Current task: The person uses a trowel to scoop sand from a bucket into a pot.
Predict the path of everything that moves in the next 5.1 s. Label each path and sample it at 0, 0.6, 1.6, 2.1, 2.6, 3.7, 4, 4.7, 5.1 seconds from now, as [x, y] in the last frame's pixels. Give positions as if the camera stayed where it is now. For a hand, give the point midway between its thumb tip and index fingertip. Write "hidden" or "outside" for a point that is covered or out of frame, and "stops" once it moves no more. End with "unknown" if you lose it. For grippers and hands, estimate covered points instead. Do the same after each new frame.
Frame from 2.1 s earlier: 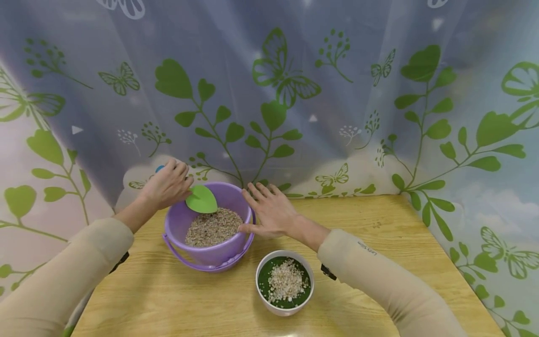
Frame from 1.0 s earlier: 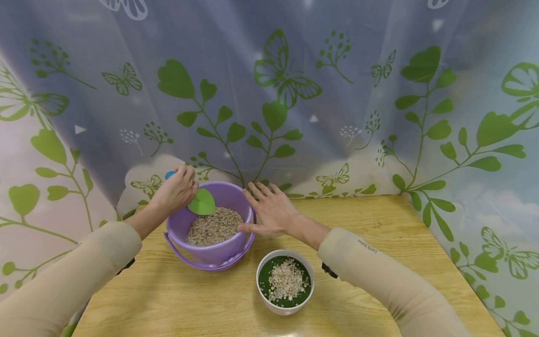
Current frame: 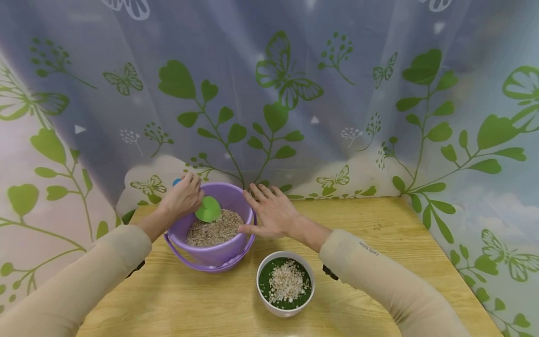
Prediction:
green leaf-shaped trowel: [205, 207] [209, 210] [214, 220] [215, 223] [218, 225] [219, 222] [217, 221] [215, 216] [213, 215]
left hand: [197, 193] [201, 198] [207, 210] [211, 213] [214, 214] [215, 210] [213, 209] [206, 207] [201, 208]

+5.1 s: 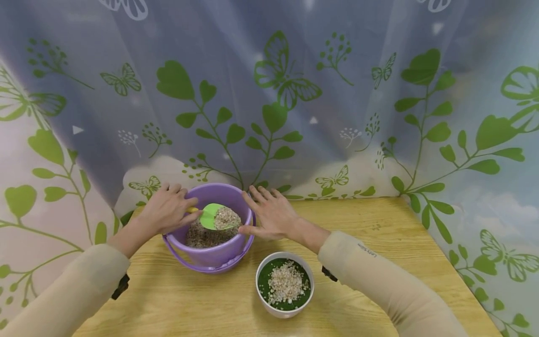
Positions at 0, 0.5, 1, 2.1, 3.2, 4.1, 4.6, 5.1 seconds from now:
green leaf-shaped trowel: [211, 215] [208, 216] [208, 217] [212, 216] [231, 225] [246, 241] [251, 247] [254, 252]
left hand: [199, 208] [194, 211] [194, 211] [197, 210] [219, 213] [236, 226] [240, 231] [240, 235]
right hand: [243, 207] [242, 207] [243, 207] [248, 206] [274, 214] [290, 242] [296, 257] [298, 265]

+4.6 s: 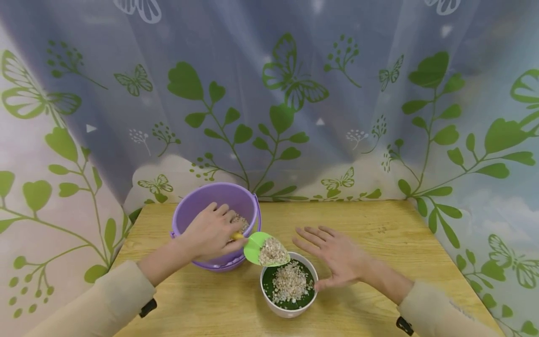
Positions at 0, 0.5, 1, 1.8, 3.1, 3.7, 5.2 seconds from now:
green leaf-shaped trowel: [256, 246] [259, 250] [260, 253] [267, 258] [278, 258] [280, 257] [279, 261]
left hand: [246, 230] [246, 234] [247, 237] [257, 239] [265, 241] stops

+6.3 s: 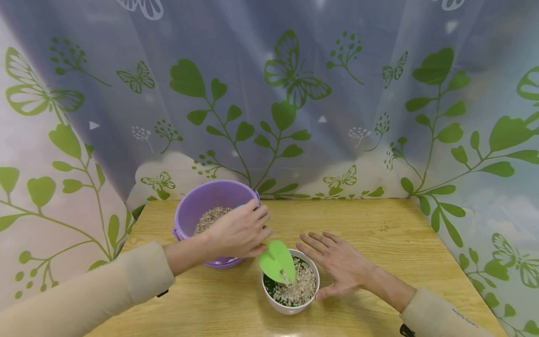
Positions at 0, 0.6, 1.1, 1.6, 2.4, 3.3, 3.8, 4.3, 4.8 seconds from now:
green leaf-shaped trowel: [274, 257] [271, 254] [270, 256] [271, 258] [267, 253] [249, 235] [239, 220] [227, 209] [214, 203]
left hand: [264, 235] [260, 232] [260, 234] [258, 237] [255, 234] [236, 217] [225, 205] [216, 195] [205, 190]

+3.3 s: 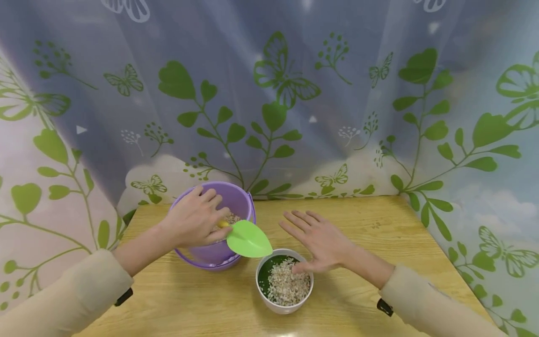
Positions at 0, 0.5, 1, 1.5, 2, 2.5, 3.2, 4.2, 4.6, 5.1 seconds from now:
green leaf-shaped trowel: [242, 236] [231, 221] [220, 211] [206, 205] [200, 204] [195, 206] [192, 205] [200, 211] [205, 214] [209, 217]
left hand: [229, 219] [217, 207] [208, 197] [197, 192] [189, 193] [185, 195] [184, 194] [196, 199] [200, 203] [205, 207]
right hand: [285, 241] [270, 225] [255, 215] [246, 207] [243, 204] unknown

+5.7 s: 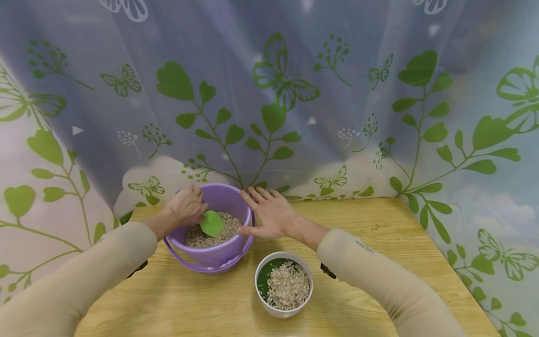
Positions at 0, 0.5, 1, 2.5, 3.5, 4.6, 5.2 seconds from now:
left hand: [204, 210] [211, 215] [212, 217] [215, 213] [204, 209] [192, 209] [193, 209]

